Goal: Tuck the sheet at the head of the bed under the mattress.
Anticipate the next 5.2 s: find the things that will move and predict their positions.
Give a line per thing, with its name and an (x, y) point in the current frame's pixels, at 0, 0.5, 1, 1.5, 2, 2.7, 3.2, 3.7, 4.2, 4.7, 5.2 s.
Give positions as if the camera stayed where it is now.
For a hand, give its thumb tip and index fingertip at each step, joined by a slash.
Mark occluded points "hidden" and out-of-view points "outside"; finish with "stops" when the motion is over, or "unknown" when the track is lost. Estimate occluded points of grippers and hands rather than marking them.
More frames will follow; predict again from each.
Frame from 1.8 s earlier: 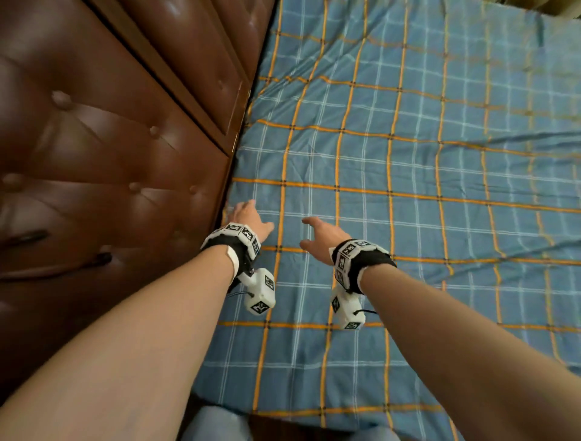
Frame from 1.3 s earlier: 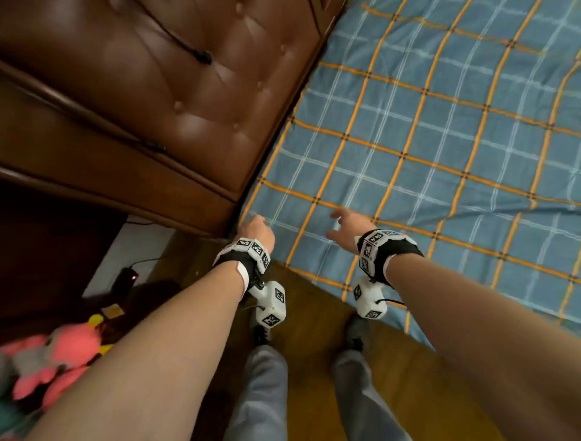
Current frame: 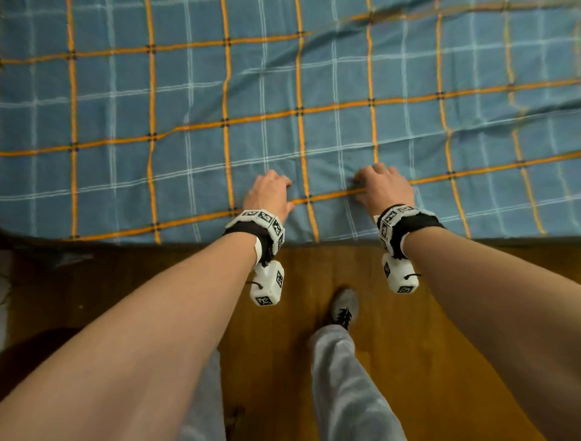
blue plaid bed sheet: (300, 114) (318, 113) (318, 113) (456, 95) (568, 118) outside outside outside outside outside outside
left hand: (292, 199)/(288, 181) (292, 205)/(294, 206) (311, 246)/(304, 224) (453, 224)/(441, 213) (578, 208)/(573, 189) outside outside outside outside outside outside
right hand: (360, 194)/(359, 181) (367, 209)/(367, 212) (372, 242)/(369, 244) (513, 231)/(510, 222) outside outside outside outside outside outside outside

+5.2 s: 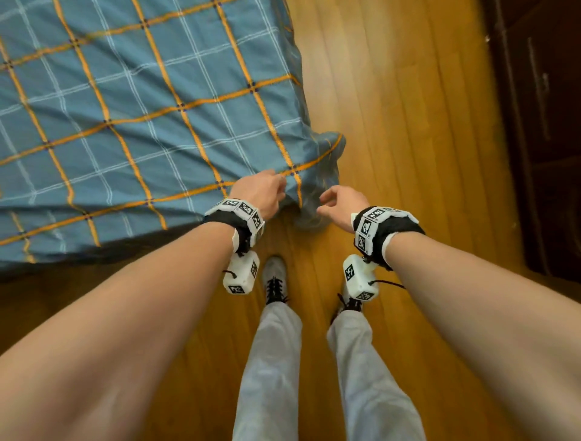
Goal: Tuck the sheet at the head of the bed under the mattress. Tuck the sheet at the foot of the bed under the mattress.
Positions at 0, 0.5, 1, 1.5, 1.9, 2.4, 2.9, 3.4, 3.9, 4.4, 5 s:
blue plaid bed sheet: (150, 123) (111, 127) (0, 30) stops
left hand: (282, 189)/(279, 190) (269, 198)/(265, 199) (25, 372)/(20, 337) unknown
right hand: (317, 208)/(321, 200) (299, 182)/(310, 194) (225, 222)/(248, 176) unknown

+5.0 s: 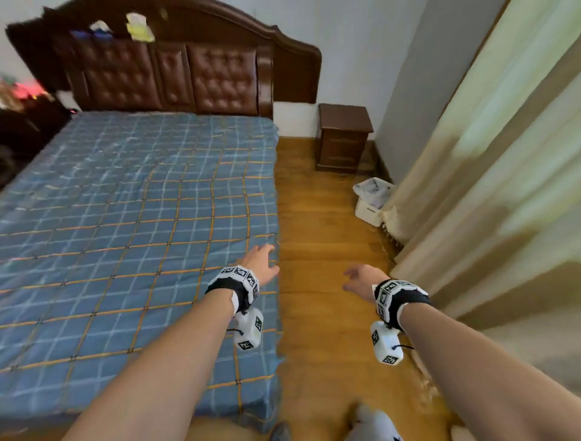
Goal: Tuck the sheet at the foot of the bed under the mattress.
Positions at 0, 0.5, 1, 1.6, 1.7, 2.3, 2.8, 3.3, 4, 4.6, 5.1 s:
blue plaid bed sheet: (145, 223) (145, 223) (218, 332) (235, 337) (239, 339) (221, 332) (211, 337) (157, 239) (157, 239) (157, 239) (158, 322)
left hand: (279, 265)/(274, 248) (244, 359)/(231, 370) (273, 387)/(266, 405) (311, 421)/(308, 426) (312, 427)/(307, 432) (244, 391)/(250, 412) (238, 417)/(248, 424) (188, 415)/(172, 435) (117, 400)/(117, 387) (125, 401)/(129, 381) (120, 393)/(125, 390)
right hand: (341, 286)/(345, 275) (299, 302)/(301, 300) (266, 357)/(276, 362) (313, 370)/(321, 378) (312, 375)/(321, 385) (276, 368)/(287, 369) (274, 380)/(282, 384) (240, 354)/(243, 343) (214, 376)/(216, 362) (171, 404)/(180, 389) (170, 392)/(173, 390)

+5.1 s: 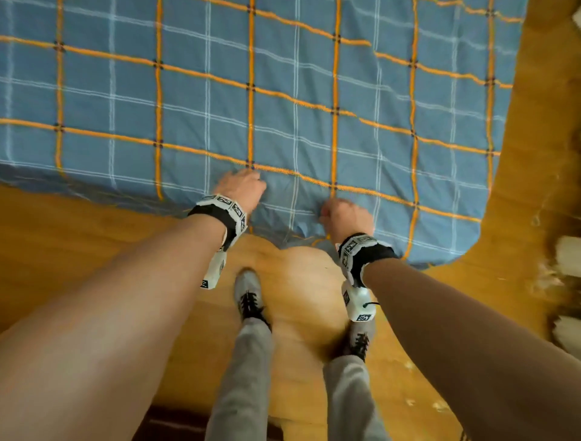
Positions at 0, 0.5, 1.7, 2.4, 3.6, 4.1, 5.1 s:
blue plaid bed sheet: (272, 105) (252, 79) (130, 37) (24, 14) outside outside outside
left hand: (249, 196)/(253, 193) (227, 226)/(224, 210) outside outside outside outside unknown
right hand: (326, 215)/(326, 213) (295, 249)/(303, 241) (34, 163)/(58, 152) outside outside outside unknown

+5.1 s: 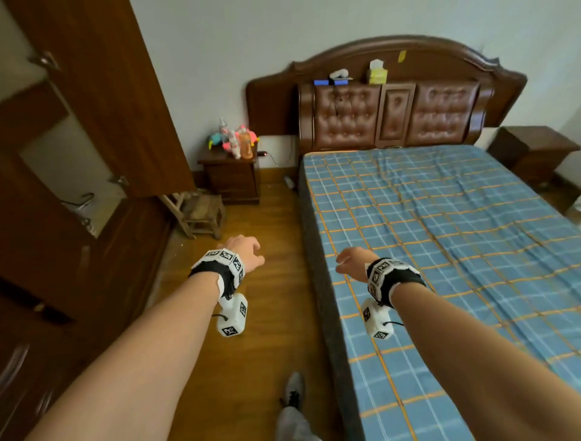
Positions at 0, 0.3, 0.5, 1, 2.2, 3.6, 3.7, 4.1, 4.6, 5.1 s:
blue plaid bed sheet: (445, 241) (445, 241) (445, 241) (445, 241) (342, 150) (343, 148) (346, 153) (348, 148) (344, 153) (343, 151)
left hand: (263, 259)/(258, 248) (251, 178)/(250, 176) (258, 151)/(258, 151) (288, 108)/(289, 110) (300, 156)/(300, 157) unknown
right hand: (338, 269)/(339, 265) (311, 202)/(314, 204) (305, 164)/(309, 168) (318, 122)/(322, 129) (314, 155)/(314, 156) (323, 149)/(320, 150) (321, 148)/(320, 151) (330, 148)/(330, 151) (330, 153)/(328, 158) (327, 152)/(326, 155)

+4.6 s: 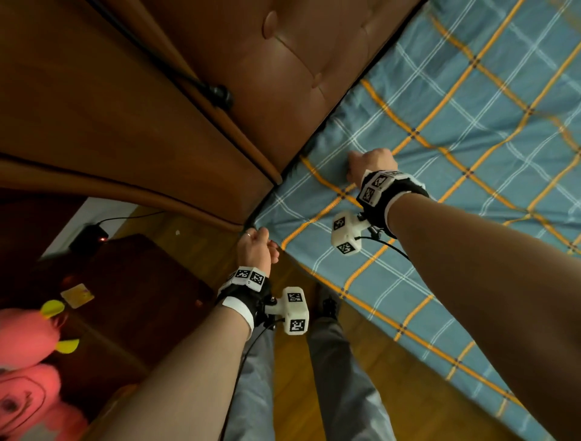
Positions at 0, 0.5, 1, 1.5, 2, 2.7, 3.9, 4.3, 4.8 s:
blue plaid bed sheet: (458, 173) (449, 164) (444, 158) (443, 144) (521, 150) (526, 82) (543, 67) (550, 73) (502, 120)
left hand: (264, 230)/(269, 239) (256, 222)/(264, 231) (278, 222)/(274, 232) (279, 211)/(277, 239) (340, 168)/(337, 176) (364, 125)/(357, 101) (390, 108)/(369, 92) (376, 112)/(354, 91) (329, 148)/(316, 133)
right hand: (349, 151)/(351, 170) (334, 151)/(331, 163) (328, 123)/(340, 123) (348, 114)/(349, 124) (395, 113)/(394, 121) (395, 79)/(409, 83) (412, 63)/(422, 66) (398, 47)/(409, 78) (355, 102)/(363, 113)

